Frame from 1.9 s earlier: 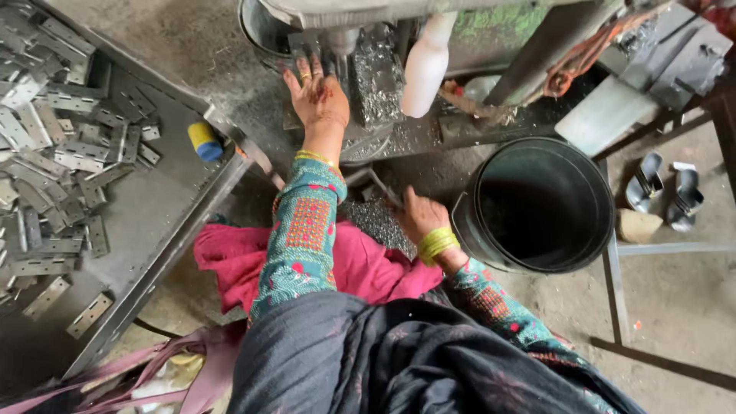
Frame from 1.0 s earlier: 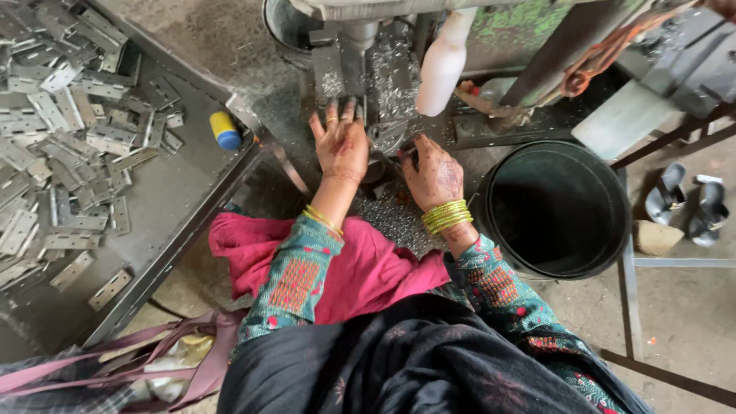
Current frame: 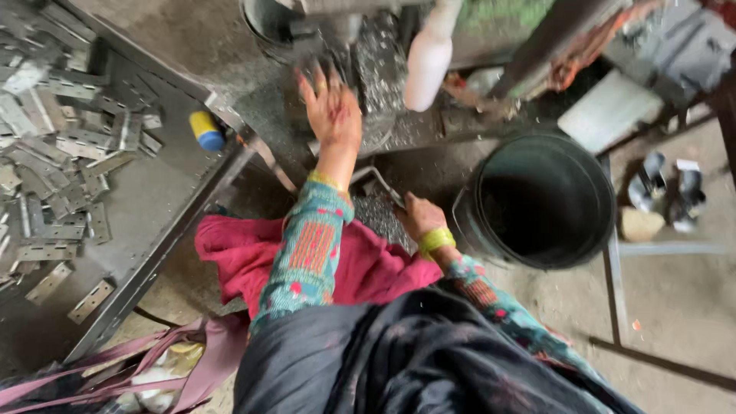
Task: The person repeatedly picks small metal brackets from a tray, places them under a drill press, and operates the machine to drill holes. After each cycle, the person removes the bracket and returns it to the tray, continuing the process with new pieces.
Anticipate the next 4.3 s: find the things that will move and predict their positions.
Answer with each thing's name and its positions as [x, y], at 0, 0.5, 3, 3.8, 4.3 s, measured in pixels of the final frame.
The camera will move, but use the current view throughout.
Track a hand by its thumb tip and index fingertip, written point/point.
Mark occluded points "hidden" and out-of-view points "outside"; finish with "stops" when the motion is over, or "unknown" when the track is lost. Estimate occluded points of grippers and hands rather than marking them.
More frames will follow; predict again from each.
bent metal lever handle: [390, 191] [389, 189] [388, 127] [382, 158] [394, 155]
small steel hinge brackets: [336, 67] [336, 75] [292, 246] [120, 268] hidden
small steel hinge brackets: hidden hidden hidden [72, 270] [119, 214]
left hand: [342, 94]/[335, 75] [341, 93]/[334, 77] [289, 244]/[273, 237] [114, 274]/[107, 264] [126, 205]/[133, 205]
right hand: [396, 215]/[394, 205] [395, 206]/[408, 203] [407, 96]/[406, 90] [411, 137]/[401, 132] [408, 156]/[406, 152]

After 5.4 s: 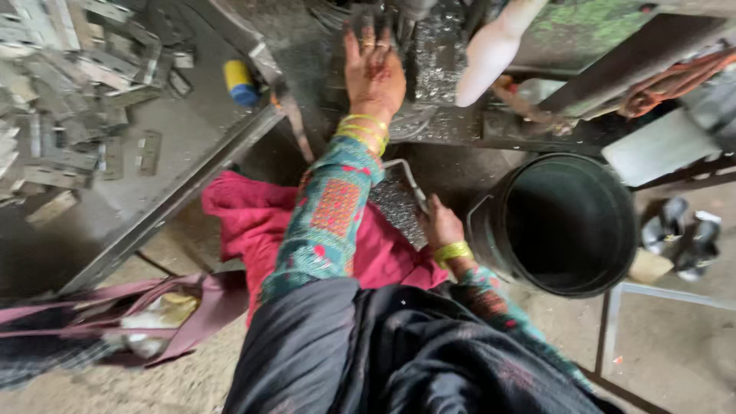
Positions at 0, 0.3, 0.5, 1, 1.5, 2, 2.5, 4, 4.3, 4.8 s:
bent metal lever handle: [416, 190] [420, 166] [418, 166] [417, 191] [440, 155] [433, 151] [362, 175] [437, 137] stops
small steel hinge brackets: [377, 25] [387, 47] [386, 42] [390, 43] [366, 33] hidden hidden hidden hidden hidden
small steel hinge brackets: hidden hidden hidden hidden hidden [112, 148] [267, 149] [376, 168] [374, 168] [374, 158]
left hand: [392, 52]/[388, 30] [392, 79]/[388, 51] [390, 81]/[387, 51] [391, 74]/[383, 45] [381, 55]/[369, 21] [151, 134]/[136, 146] [268, 157]/[263, 137] [380, 172]/[385, 163] [377, 173]/[385, 164] [356, 158]/[366, 151]
right hand: [414, 212]/[428, 193] [430, 191]/[441, 179] [424, 191]/[436, 177] [415, 211]/[427, 198] [440, 176]/[459, 174] [455, 153]/[460, 154] [357, 194]/[367, 172] [380, 184]/[384, 162] [379, 186]/[379, 164] [396, 162]/[393, 144]

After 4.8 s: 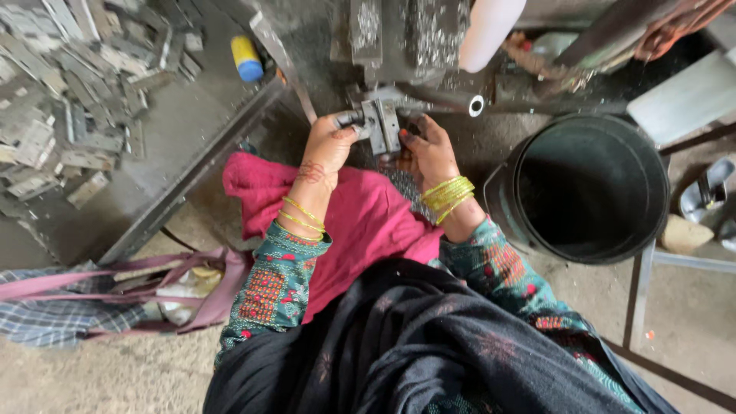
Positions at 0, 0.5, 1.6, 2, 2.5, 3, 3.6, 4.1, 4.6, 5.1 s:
bent metal lever handle: [439, 98] [427, 101] [428, 167] [427, 166] [427, 166] [425, 120] [421, 126] [423, 165] [425, 161] [429, 161]
small steel hinge brackets: [379, 125] [386, 51] [384, 25] [390, 6] outside [379, 70] [383, 48] [388, 30] [386, 18] [366, 7]
left hand: [362, 127]/[371, 120] [392, 88]/[389, 73] [385, 44]/[382, 27] [390, 36]/[389, 21] [389, 26]/[386, 21] [383, 94]/[389, 76] [388, 79]/[385, 74] [361, 32]/outside [392, 43]/[391, 43] [391, 52]/[377, 9]
right hand: [401, 127]/[398, 110] [439, 111]/[442, 102] [431, 189]/[443, 168] [436, 192]/[449, 173] [433, 189]/[443, 170] [429, 132]/[444, 114] [423, 148]/[439, 120] [420, 183]/[434, 175] [425, 179]/[439, 177] [432, 183]/[447, 166]

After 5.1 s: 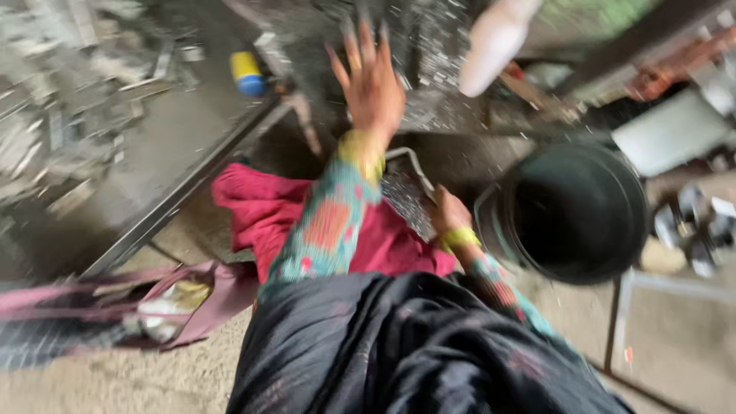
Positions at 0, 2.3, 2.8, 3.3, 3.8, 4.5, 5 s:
bent metal lever handle: [423, 179] [429, 122] stops
small steel hinge brackets: hidden hidden hidden hidden [428, 131] [439, 216] [428, 191]
right hand: [426, 201]/[440, 184] outside unknown

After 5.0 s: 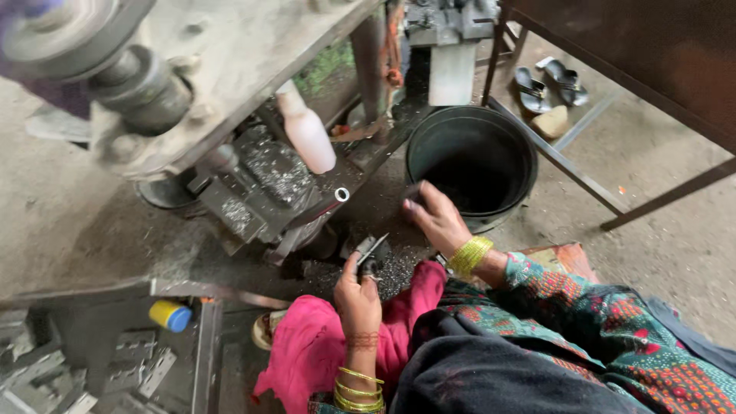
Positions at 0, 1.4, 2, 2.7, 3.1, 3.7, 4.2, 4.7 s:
bent metal lever handle: [319, 210] [346, 224] [347, 221] [352, 230] [367, 239] [367, 231] [370, 240] [338, 225]
small steel hinge brackets: [370, 251] [283, 209] [256, 199] [257, 195] [247, 195] [244, 179] [236, 174] [255, 199]
left hand: [369, 272]/[366, 246] [302, 212]/[286, 198] [285, 208]/[274, 205] [279, 204]/[268, 202] [283, 200]/[272, 192] [273, 192]/[264, 190] [264, 182]/[254, 179] [284, 201]/[261, 197]
right hand: [404, 204]/[409, 190] [365, 228]/[361, 219] [370, 225]/[361, 213] [380, 233]/[375, 224] [391, 251]/[386, 241] [388, 247]/[395, 234] [388, 250]/[389, 237] [353, 226]/[350, 207]

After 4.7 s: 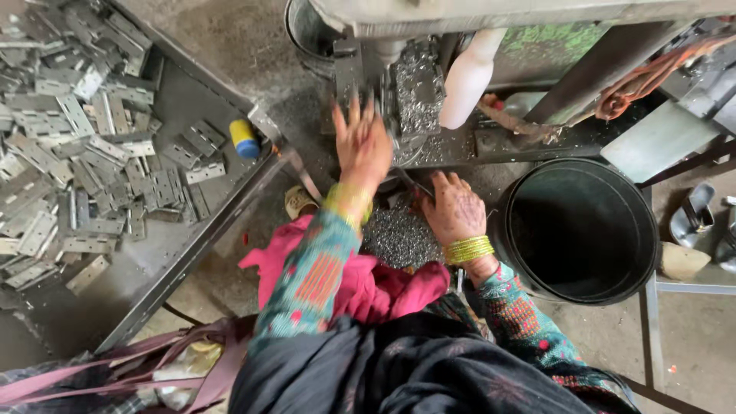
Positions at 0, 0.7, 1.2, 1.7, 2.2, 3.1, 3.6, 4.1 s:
bent metal lever handle: [414, 186] [413, 185] [414, 191] [418, 213] [419, 215] [420, 197] [406, 175] [412, 171]
small steel hinge brackets: [368, 103] [378, 121] [366, 111] [370, 95] [371, 88] [305, 162] hidden hidden
left hand: [389, 126]/[374, 106] [390, 147]/[381, 128] [374, 135]/[377, 131] [373, 113]/[373, 95] [374, 110]/[369, 93] [306, 174]/[289, 153] [228, 152]/[199, 147] [231, 171]/[208, 148]
right hand: [425, 197]/[436, 180] [422, 198]/[433, 182] [422, 207]/[435, 186] [419, 232]/[434, 229] [420, 233]/[433, 226] [436, 202]/[452, 190] [419, 183]/[434, 178] [417, 183]/[430, 173]

